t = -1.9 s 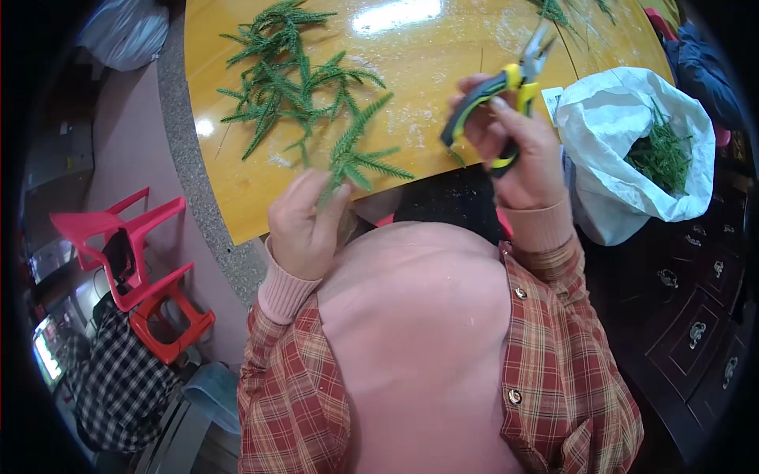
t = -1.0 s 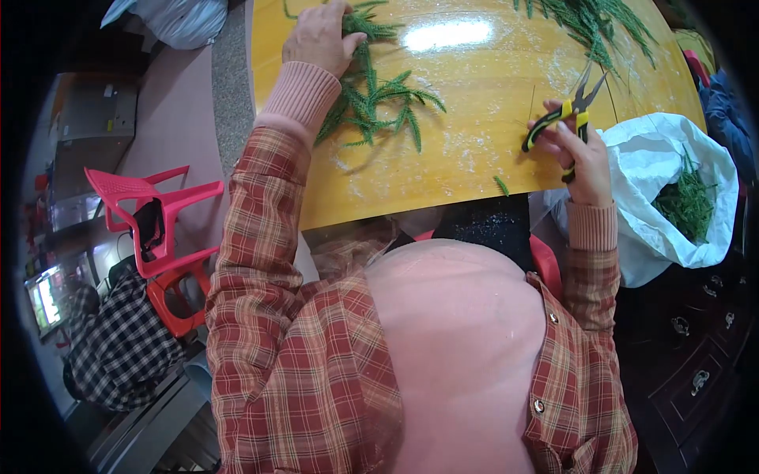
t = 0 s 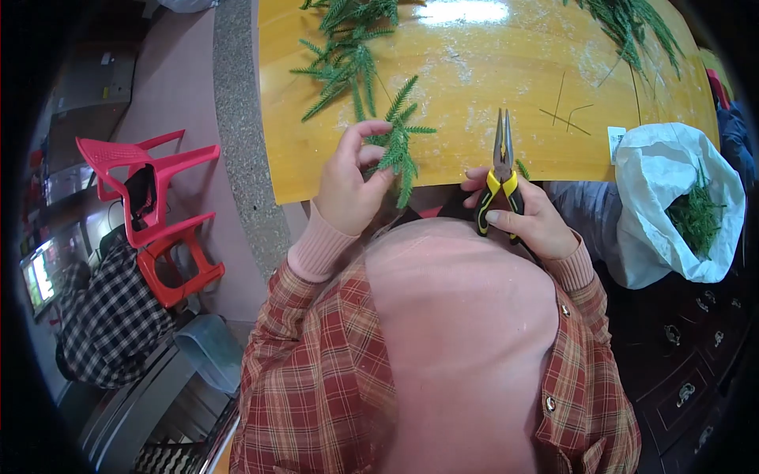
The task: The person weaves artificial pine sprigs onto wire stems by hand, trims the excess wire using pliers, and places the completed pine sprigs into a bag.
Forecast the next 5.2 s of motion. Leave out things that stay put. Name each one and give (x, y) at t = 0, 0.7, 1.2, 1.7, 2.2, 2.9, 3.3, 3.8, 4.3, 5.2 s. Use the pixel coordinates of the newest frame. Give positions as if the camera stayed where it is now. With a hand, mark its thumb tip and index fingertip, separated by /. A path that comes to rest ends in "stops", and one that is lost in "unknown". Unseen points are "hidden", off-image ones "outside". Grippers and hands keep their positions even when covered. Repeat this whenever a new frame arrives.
yellow and black pliers: (502, 180) (503, 195) (487, 186) (467, 202) (466, 205) (482, 194) (529, 166) (537, 144) (588, 115) (505, 171)
small pine sprig: (398, 137) (401, 151) (426, 166) (436, 177) (443, 181) (435, 169) (417, 156) (438, 162) (376, 53) hidden
thin wire piece: (384, 91) (401, 87) (457, 98) (464, 125) (486, 128) (475, 145) (468, 155) (523, 130) (559, 116) hidden
left hand: (394, 167)/(384, 133) (404, 183)/(382, 151) (418, 209)/(395, 157) (434, 222)/(420, 134) (434, 225)/(420, 125) (433, 198)/(404, 122) (425, 183)/(392, 118) (440, 189)/(419, 125) (381, 101)/(357, 53) (361, 88)/(357, 79)
right hand: (490, 216)/(474, 175) (509, 222)/(491, 171) (510, 211)/(495, 158) (469, 216)/(473, 161) (466, 220)/(474, 189) (483, 210)/(473, 170) (517, 204)/(495, 150) (534, 167)/(511, 128) (578, 126)/(589, 103) (496, 197)/(482, 164)

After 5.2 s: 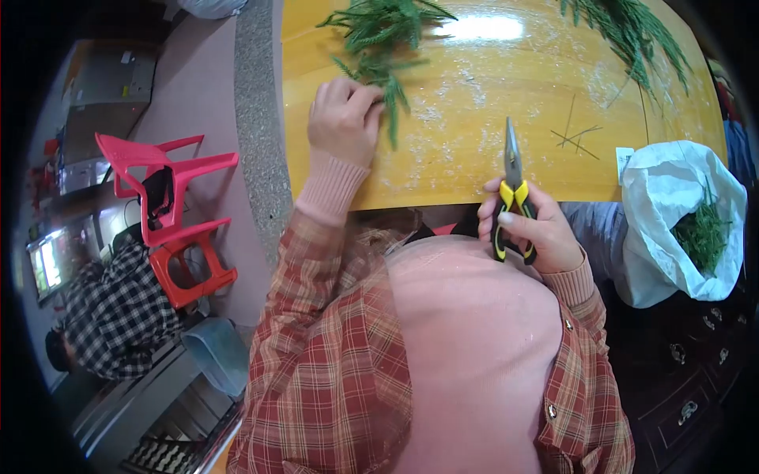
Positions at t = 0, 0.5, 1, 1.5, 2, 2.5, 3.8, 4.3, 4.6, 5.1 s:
yellow and black pliers: (514, 192) (502, 207) (508, 204) (493, 205) (491, 208) (485, 210) (483, 224) (490, 229) (507, 230) (500, 228)
small pine sprig: (382, 81) (374, 146) (399, 139) (436, 159) (472, 182) (470, 185) (482, 225) (482, 223) (500, 213) (489, 209)
thin wire piece: hidden (352, 97) (405, 84) (456, 97) (488, 123) (514, 149) hidden hidden hidden (525, 167)
left hand: (380, 108)/(376, 101) (369, 158)/(356, 147) (377, 180)/(375, 167) (412, 197)/(407, 185) (433, 205)/(438, 195) (433, 207)/(437, 201) (461, 230)/(461, 220) (466, 240)/(472, 239) (474, 239)/(483, 235) (468, 234)/(469, 230)
right hand: (504, 217)/(491, 185) (489, 232)/(478, 203) (495, 230)/(486, 194) (510, 229)/(496, 183) (513, 223)/(498, 177) (499, 221)/(499, 196) (476, 250)/(472, 202) (493, 256)/(483, 214) (503, 268)/(494, 214) (513, 249)/(501, 216)

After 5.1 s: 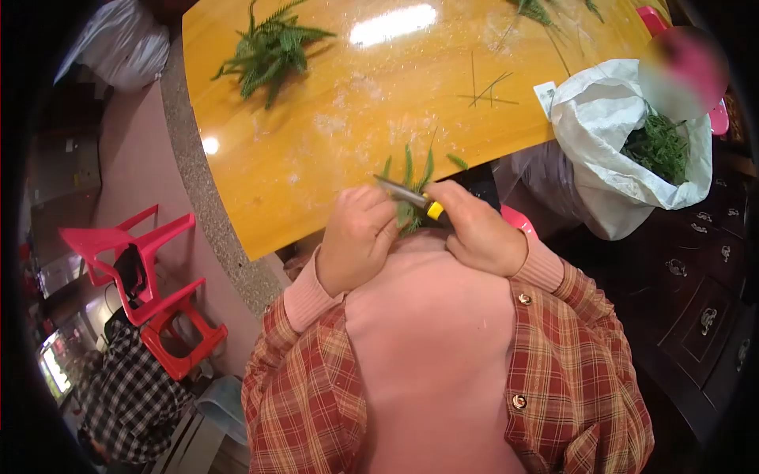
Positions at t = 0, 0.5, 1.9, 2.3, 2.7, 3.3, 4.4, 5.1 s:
yellow and black pliers: (429, 207) (423, 210) (410, 35) (412, 29) stops
small pine sprig: (410, 193) (407, 183) (349, 166) (364, 148) (357, 151) (391, 163) (387, 158) (374, 161)
thin wire piece: (433, 140) (440, 129) (347, 91) (374, 85) (443, 60) (547, 41) hidden hidden
bunch of wire offcuts: (484, 92) (484, 92) (484, 92) (484, 92) (484, 92) (484, 92) (519, 128) hidden
left hand: (396, 223)/(397, 219) (390, 227)/(390, 221) (350, 202)/(347, 199) (365, 188)/(356, 183) (362, 177)/(365, 176) (362, 175)/(375, 185) (362, 173)/(371, 177) (349, 184)/(357, 178)
right hand: (449, 224)/(425, 196) (430, 228)/(421, 202) (412, 39)/(417, 29) (377, 89)/(372, 105) (393, 118)/(385, 114) (524, 51)/(512, 45) (534, 151)/(526, 135) (524, 165)/(522, 156)

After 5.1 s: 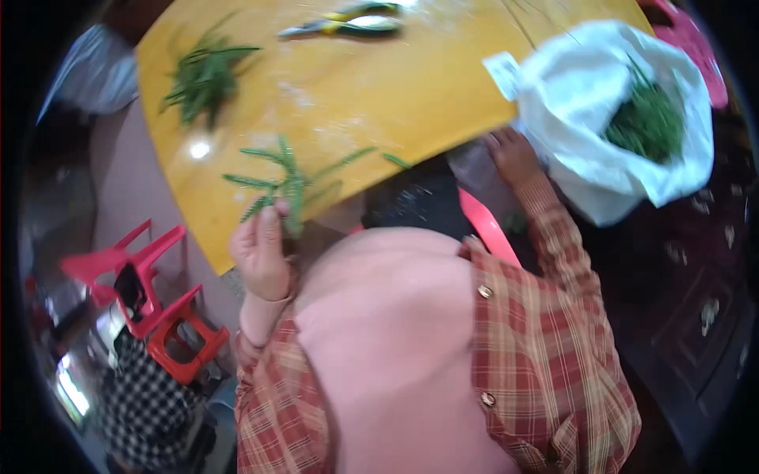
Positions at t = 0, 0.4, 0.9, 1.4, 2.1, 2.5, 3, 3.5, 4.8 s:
small pine sprig: (291, 182) (120, 123) hidden hidden hidden hidden hidden hidden hidden
bunch of short pine sprigs: (205, 77) (205, 77) (193, 68) (265, 113) (507, 2) (666, 116) (666, 135) (662, 126) hidden
left hand: (266, 211)/(278, 201) (163, 131)/(135, 123) (203, 90)/(170, 80) (239, 166)/(255, 118) (257, 179)/(246, 149) (262, 183)/(259, 164) (285, 184)/(285, 171) (296, 185)/(297, 174) (281, 205)/(283, 192)
right hand: (491, 150)/(487, 141) (466, 172)/(463, 166) (439, 163)/(432, 157) (267, 157)/(262, 93) (511, 27)/outside (678, 122)/(678, 107) (644, 153)/(648, 148) (643, 139)/(643, 122) (636, 10)/outside

